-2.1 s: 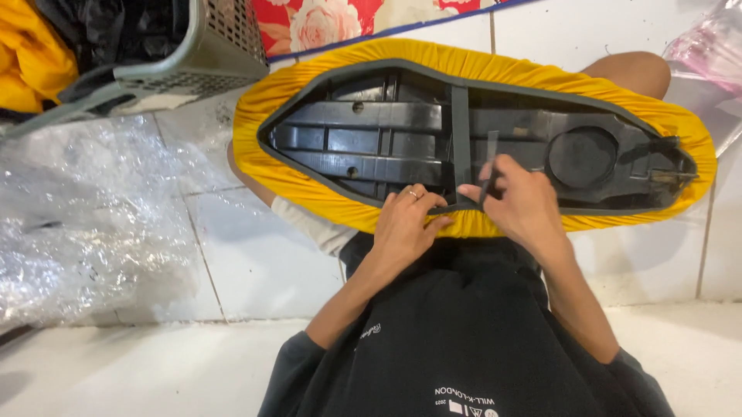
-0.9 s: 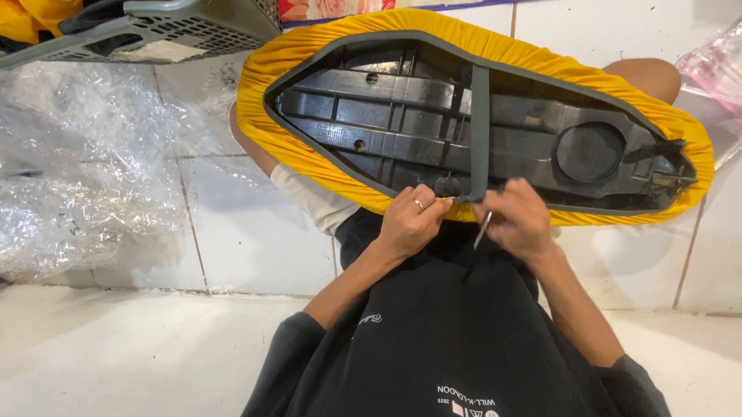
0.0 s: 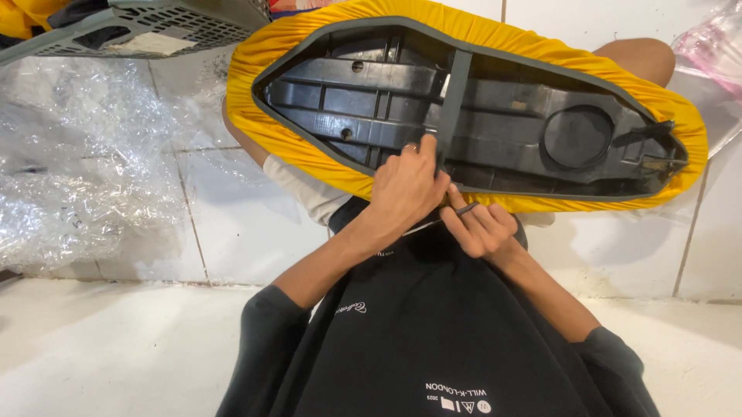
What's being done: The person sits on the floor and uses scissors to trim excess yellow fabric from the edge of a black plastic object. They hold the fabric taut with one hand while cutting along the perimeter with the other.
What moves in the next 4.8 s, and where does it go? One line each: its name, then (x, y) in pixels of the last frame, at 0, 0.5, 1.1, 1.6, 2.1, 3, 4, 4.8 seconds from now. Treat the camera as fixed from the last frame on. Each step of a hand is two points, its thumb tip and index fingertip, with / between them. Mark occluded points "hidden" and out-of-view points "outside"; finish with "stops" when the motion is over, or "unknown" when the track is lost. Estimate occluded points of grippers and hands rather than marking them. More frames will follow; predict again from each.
black-handled scissors: (446, 218) (456, 216) (508, 171) (515, 165) (523, 147) (449, 170) (478, 199) (481, 199)
left hand: (437, 177)/(426, 159) (437, 167)/(452, 178) (431, 182)/(445, 197) (428, 182)/(441, 202) stops
right hand: (449, 206)/(453, 213) (458, 193)/(461, 206) (471, 187)/(474, 173) (470, 183)/(473, 163) (467, 166)/(477, 148) (415, 180)/(408, 145) (502, 211)/(512, 222) (489, 221)/(510, 217)

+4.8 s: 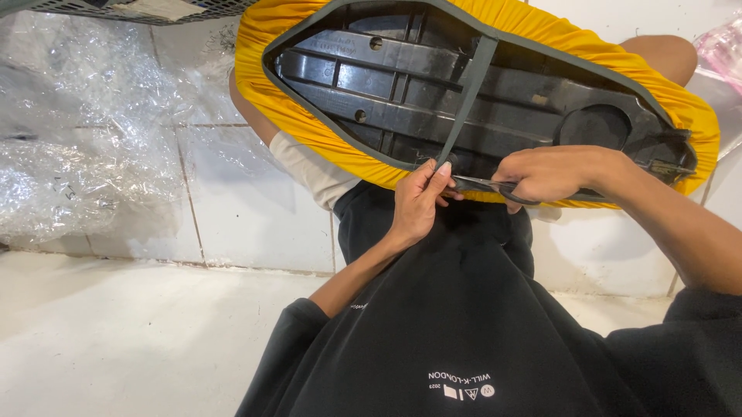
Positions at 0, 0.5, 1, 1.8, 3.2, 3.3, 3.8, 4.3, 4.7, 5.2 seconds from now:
black-handled scissors: (495, 186) (510, 146) (504, 135) (180, 63) (569, 137) (563, 163) (509, 185) (533, 151) (528, 176) (508, 173)
black plastic motorcycle seat with yellow cover: (475, 98) (474, 97) (460, 95) (379, 100) (444, 92) (454, 95) (494, 97) (488, 97) (482, 95) (474, 96)
left hand: (444, 164)/(450, 188) (445, 164)/(452, 186) (452, 172)/(451, 188) (432, 172)/(418, 197) (438, 171)/(442, 183) (435, 168)/(443, 180) (448, 161)/(456, 177) stops
right hand: (502, 210)/(524, 206) (466, 173)/(484, 157) (456, 151)/(488, 143) (187, 46)/(165, 51) (523, 141)/(528, 129) (520, 166)/(527, 152) (475, 183)/(480, 174) (481, 168)/(500, 152) (496, 181)/(512, 165) (468, 180)/(480, 166)

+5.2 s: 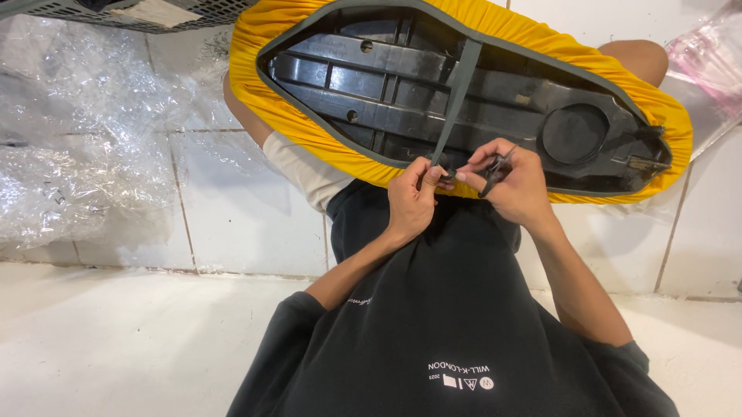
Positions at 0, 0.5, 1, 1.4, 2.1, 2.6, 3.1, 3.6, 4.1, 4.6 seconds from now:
black-handled scissors: (495, 170) (502, 168) (517, 154) (522, 156) (475, 199) (495, 162) (498, 194) (476, 198) stops
left hand: (436, 163)/(444, 177) (450, 154)/(440, 161) (438, 175)/(449, 162) (440, 179)/(446, 176) (444, 175)/(443, 174) (442, 183)/(440, 180) (443, 178)/(443, 177) (443, 190)/(443, 181) stops
right hand: (458, 177)/(469, 164) (467, 167)/(489, 161) (474, 155)/(497, 151) (473, 164)/(489, 157) (454, 183)/(457, 177) (465, 160)/(481, 156) (485, 218)/(505, 209) (483, 225)/(495, 215) (483, 220)/(491, 209) (486, 216)/(496, 205)

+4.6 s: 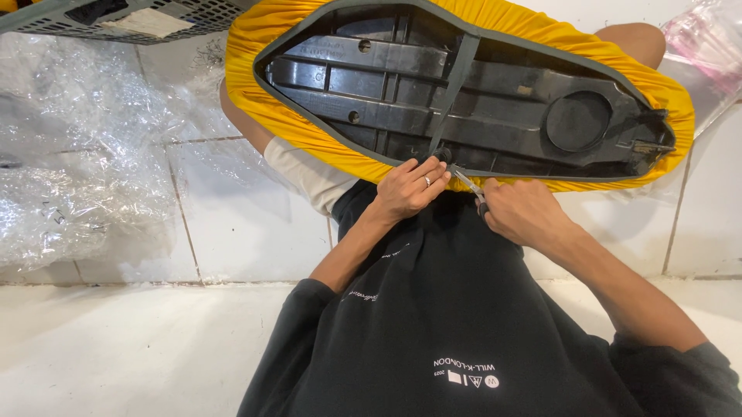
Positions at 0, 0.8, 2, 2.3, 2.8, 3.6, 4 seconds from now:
black-handled scissors: (477, 192) (501, 190) (500, 157) (503, 148) (488, 159) stops
right hand: (490, 209)/(500, 198) (500, 212)/(522, 205) (468, 177)/(483, 166) (470, 149)/(488, 148) (457, 177)/(473, 167) (458, 179)/(467, 160) (458, 177)/(463, 154)

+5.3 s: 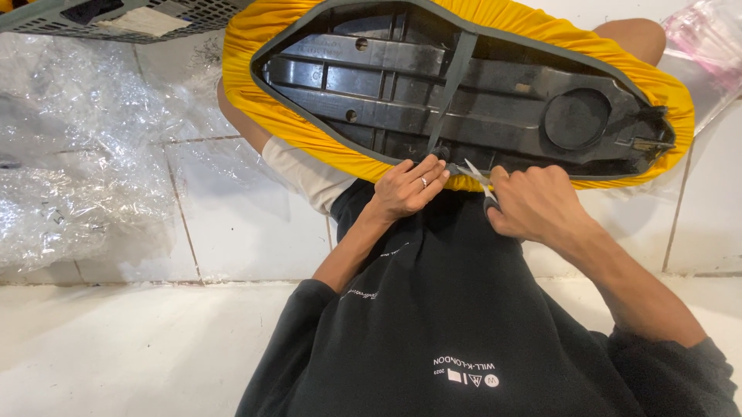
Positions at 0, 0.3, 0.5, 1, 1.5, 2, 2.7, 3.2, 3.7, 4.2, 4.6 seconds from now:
black-handled scissors: (485, 183) (483, 184) (484, 187) (475, 188) (472, 190) (482, 162) (474, 172) (476, 149) (475, 149) (473, 164) (474, 164)
right hand: (488, 209)/(510, 194) (490, 211)/(509, 188) (490, 214)/(507, 185) (470, 208)/(497, 210) (467, 213)/(496, 210) (471, 182)/(476, 170) (453, 179)/(460, 169) (451, 171)/(461, 156) (450, 169)/(461, 158) (449, 173)/(456, 161) (448, 175)/(455, 158)

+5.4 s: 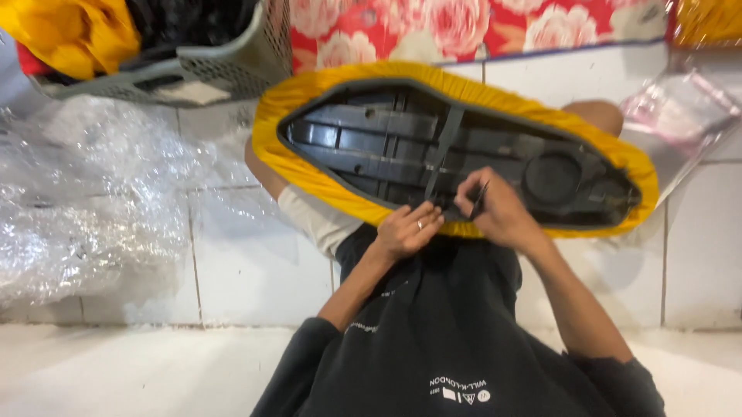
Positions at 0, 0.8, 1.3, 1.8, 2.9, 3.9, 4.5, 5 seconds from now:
black-handled scissors: (478, 199) (480, 229) (486, 199) (482, 193) (517, 186) (482, 231) (477, 226) (473, 229)
right hand: (459, 204)/(466, 187) (486, 257)/(496, 249) (465, 214)/(473, 205) (453, 207)/(468, 201) (496, 202)/(512, 209) (475, 249)/(508, 254) (475, 249)/(504, 243) (481, 249)/(498, 245)

